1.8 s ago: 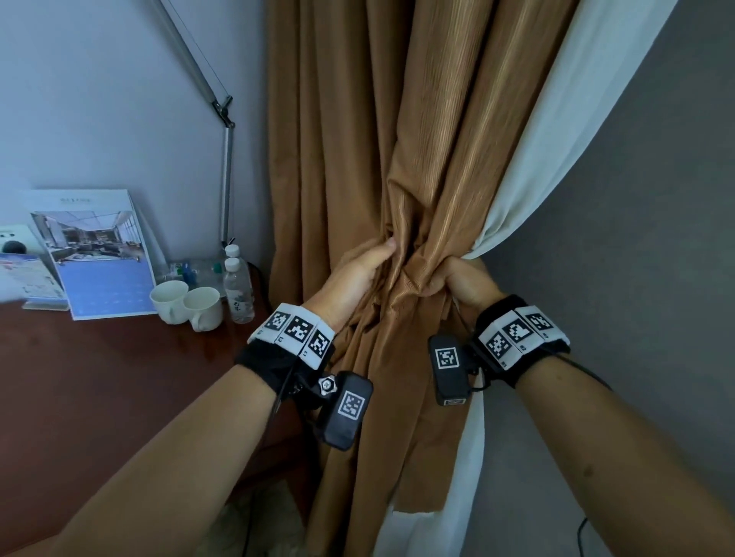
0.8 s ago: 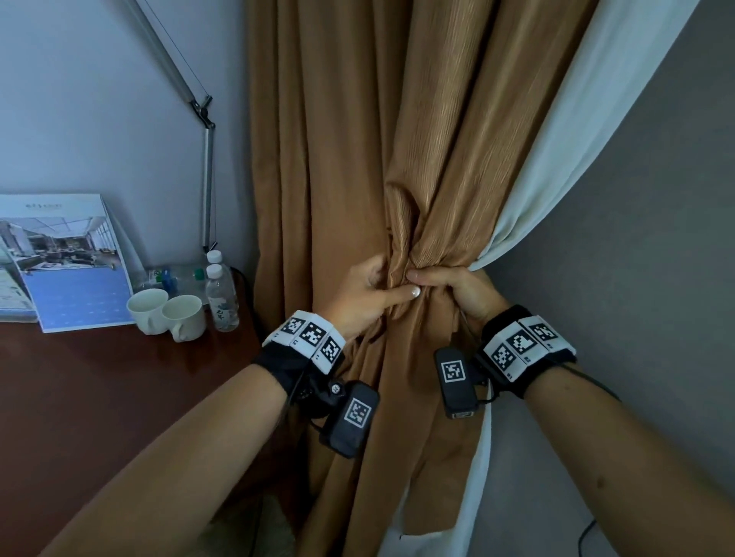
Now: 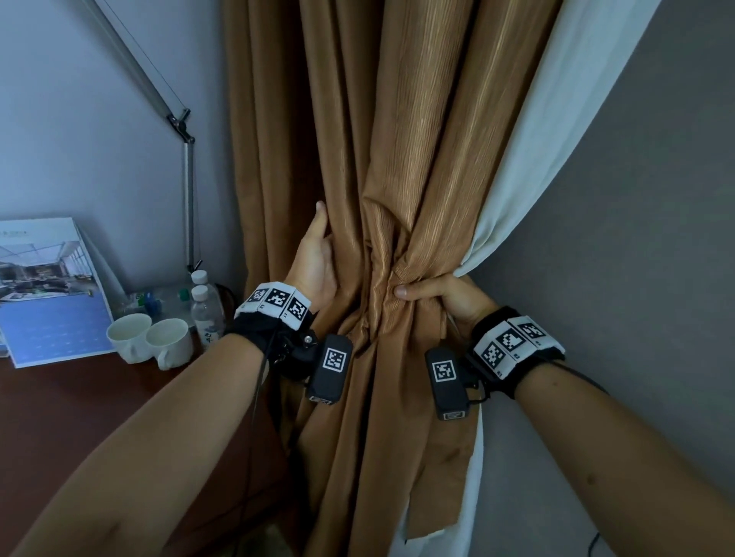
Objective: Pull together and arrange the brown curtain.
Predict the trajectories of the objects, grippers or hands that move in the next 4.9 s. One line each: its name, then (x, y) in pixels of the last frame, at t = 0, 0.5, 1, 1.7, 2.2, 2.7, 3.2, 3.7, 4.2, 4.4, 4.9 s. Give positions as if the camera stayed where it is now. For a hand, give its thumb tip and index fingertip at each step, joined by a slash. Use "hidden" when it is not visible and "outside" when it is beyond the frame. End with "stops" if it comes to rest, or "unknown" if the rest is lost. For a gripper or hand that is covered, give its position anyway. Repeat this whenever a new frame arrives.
brown curtain with white lining: (385, 247) (380, 252) (388, 250) (390, 256) (393, 261) (388, 259) (393, 256) (384, 244) (375, 245) (374, 244) (365, 245)
brown fabric tieback strap: (441, 480) (424, 474) (427, 477) (451, 498) (457, 514) (444, 507) (448, 501) (443, 481) (429, 465) (426, 454) (420, 437)
left hand: (326, 201)/(370, 227) (410, 296)/(403, 249) (432, 276)/(405, 253) (332, 190)/(339, 213) (337, 209)/(367, 222) (357, 254)/(369, 257) (434, 257)/(405, 245) (393, 257)/(378, 264) (326, 197)/(344, 217) (329, 191)/(359, 210) (398, 297)/(390, 247)
right hand: (392, 295)/(389, 273) (392, 295)/(379, 273) (393, 297)/(392, 273) (400, 309)/(392, 284) (404, 312)/(398, 285) (391, 312)/(387, 291) (399, 302)/(397, 271) (394, 295)/(392, 270) (389, 294)/(386, 267) (382, 282)/(381, 262) (369, 277)/(366, 257)

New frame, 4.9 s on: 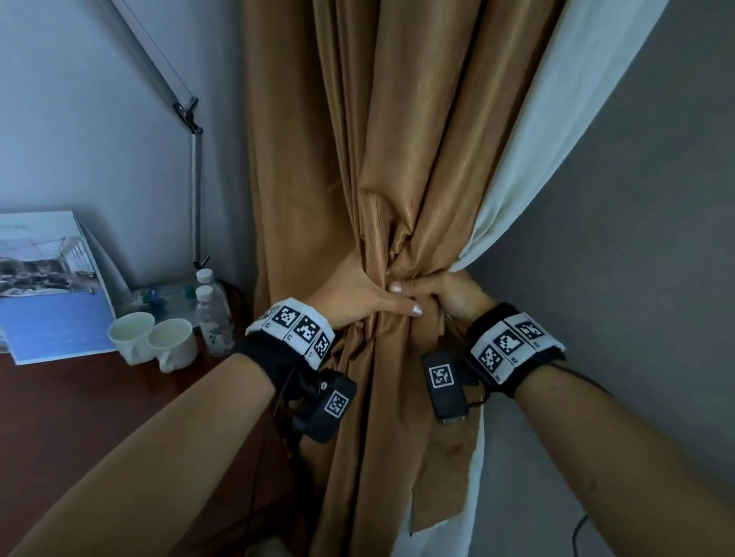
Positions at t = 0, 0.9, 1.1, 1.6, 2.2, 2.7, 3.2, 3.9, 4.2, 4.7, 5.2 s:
brown curtain with white lining: (385, 253) (373, 240) (370, 233) (380, 236) (387, 231) (390, 232) (384, 229) (384, 229) (383, 227) (382, 226) (372, 228)
brown fabric tieback strap: (443, 477) (421, 498) (414, 500) (421, 490) (431, 477) (437, 485) (420, 474) (423, 473) (426, 475) (416, 470) (410, 479)
left hand: (421, 312)/(412, 254) (405, 316)/(404, 270) (395, 318)/(398, 280) (294, 182)/(280, 184) (360, 233)/(354, 233) (389, 222)/(384, 225) (373, 264)/(382, 250) (340, 202)/(326, 181) (344, 198)/(347, 194) (376, 231)/(397, 234) (410, 266)/(404, 231)
right hand: (388, 289)/(385, 265) (375, 273)/(386, 243) (373, 274)/(387, 243) (387, 271)/(398, 245) (397, 270)/(408, 242) (394, 278)/(396, 247) (385, 271)/(392, 241) (393, 272)/(396, 243) (394, 271)/(403, 245) (391, 271)/(400, 240) (384, 259)/(390, 232)

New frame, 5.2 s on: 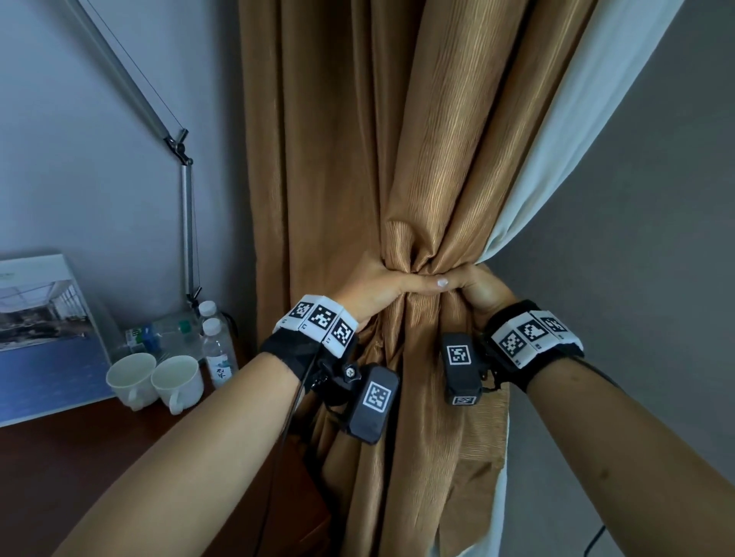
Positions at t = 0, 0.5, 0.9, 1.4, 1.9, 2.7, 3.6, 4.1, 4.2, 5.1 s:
brown curtain with white lining: (402, 253) (409, 247) (408, 250) (406, 252) (398, 241) (399, 236) (408, 233) (401, 232) (399, 235) (403, 238)
brown fabric tieback strap: (473, 482) (491, 474) (484, 477) (476, 480) (465, 480) (466, 464) (483, 456) (475, 460) (472, 460) (486, 454)
left hand: (445, 285)/(430, 252) (333, 201)/(324, 214) (356, 186)/(392, 216) (438, 299)/(425, 248) (433, 265)/(415, 240) (435, 279)/(414, 253) (385, 213)/(411, 229) (422, 233)/(417, 225) (428, 261)/(416, 233) (321, 187)/(270, 175)
right hand: (420, 280)/(415, 254) (434, 295)/(425, 269) (427, 293)/(422, 268) (419, 292)/(412, 274) (410, 281)/(420, 257) (417, 260)/(416, 241) (430, 265)/(417, 247) (423, 263)/(422, 240) (422, 265)/(419, 245) (435, 263)/(426, 236)

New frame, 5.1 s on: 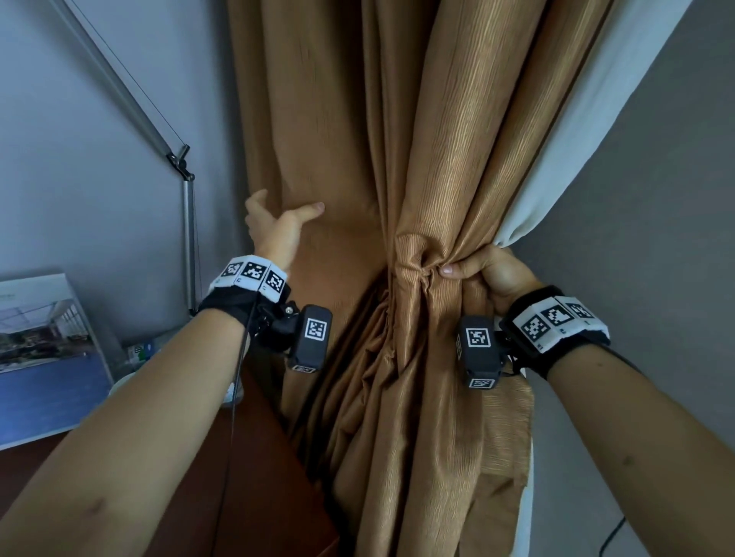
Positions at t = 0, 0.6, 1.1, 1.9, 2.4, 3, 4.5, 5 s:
brown curtain with white lining: (408, 253) (412, 252) (411, 261) (412, 261) (414, 255) (422, 250) (425, 249) (431, 245)
brown fabric tieback strap: (500, 477) (506, 479) (505, 494) (494, 491) (502, 490) (501, 458) (478, 443) (480, 417)
left hand: (324, 202)/(272, 191) (388, 260)/(376, 235) (363, 230)/(372, 245) (445, 298)/(414, 256) (409, 287)/(416, 272) (328, 164)/(347, 186) (410, 209)/(415, 221) (357, 137)/(371, 178)
right hand: (442, 279)/(431, 250) (446, 284)/(431, 257) (437, 293)/(421, 265) (426, 285)/(410, 264) (440, 290)/(427, 264) (452, 286)/(435, 255) (428, 267)/(424, 239) (454, 272)/(447, 247)

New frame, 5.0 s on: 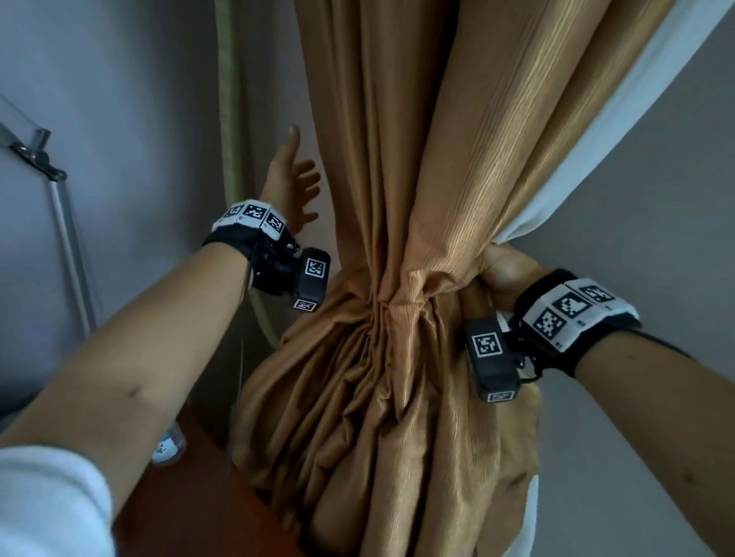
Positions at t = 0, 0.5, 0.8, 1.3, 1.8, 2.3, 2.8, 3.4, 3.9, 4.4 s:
brown curtain with white lining: (419, 264) (407, 263) (392, 276) (403, 304) (393, 329) (379, 303) (377, 297) (371, 297) (366, 286) (377, 296)
brown fabric tieback strap: (511, 482) (508, 485) (502, 510) outside outside outside outside outside (435, 555) (458, 525)
left hand: (303, 123)/(321, 171) (282, 139)/(316, 161) (345, 265)/(356, 236) (434, 309)/(394, 258) (418, 317)/(394, 287) (403, 274)/(321, 250) (466, 281)/(330, 232) (429, 260)/(329, 231) (424, 259)/(330, 225) (447, 249)/(337, 220)
right hand: (450, 296)/(440, 267) (449, 295)/(426, 265) (425, 307)/(406, 265) (407, 316)/(397, 274) (391, 349)/(387, 297) (390, 302)/(394, 269) (368, 335)/(368, 308) (378, 343)/(404, 260) (453, 298)/(422, 264) (420, 391)/(443, 392)

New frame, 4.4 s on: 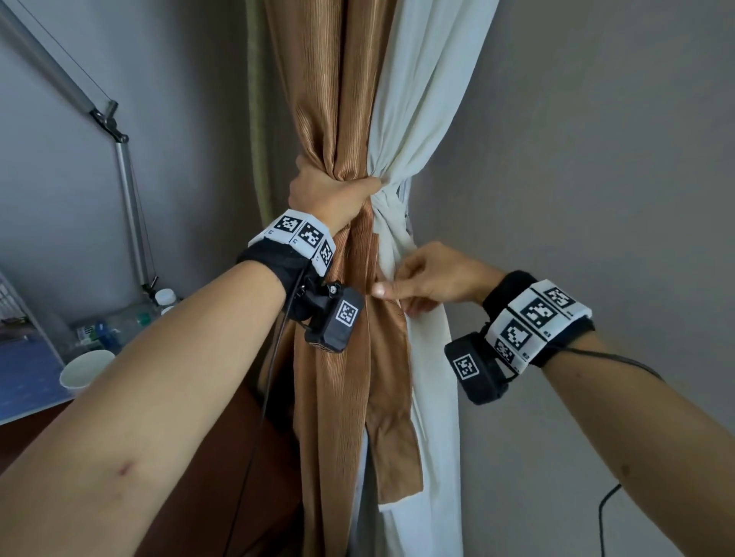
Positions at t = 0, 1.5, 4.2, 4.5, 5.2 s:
brown curtain with white lining: (347, 218) (344, 208) (299, 207) (317, 207) (336, 221)
brown fabric tieback strap: (393, 390) (440, 360) hidden (371, 255) (385, 244)
left hand: (392, 170)/(321, 160) (383, 172)/(317, 163) (342, 184)/(322, 166) (355, 188)/(324, 166) (364, 175)/(310, 171)
right hand: (370, 286)/(394, 296) (399, 273)/(390, 263) unknown

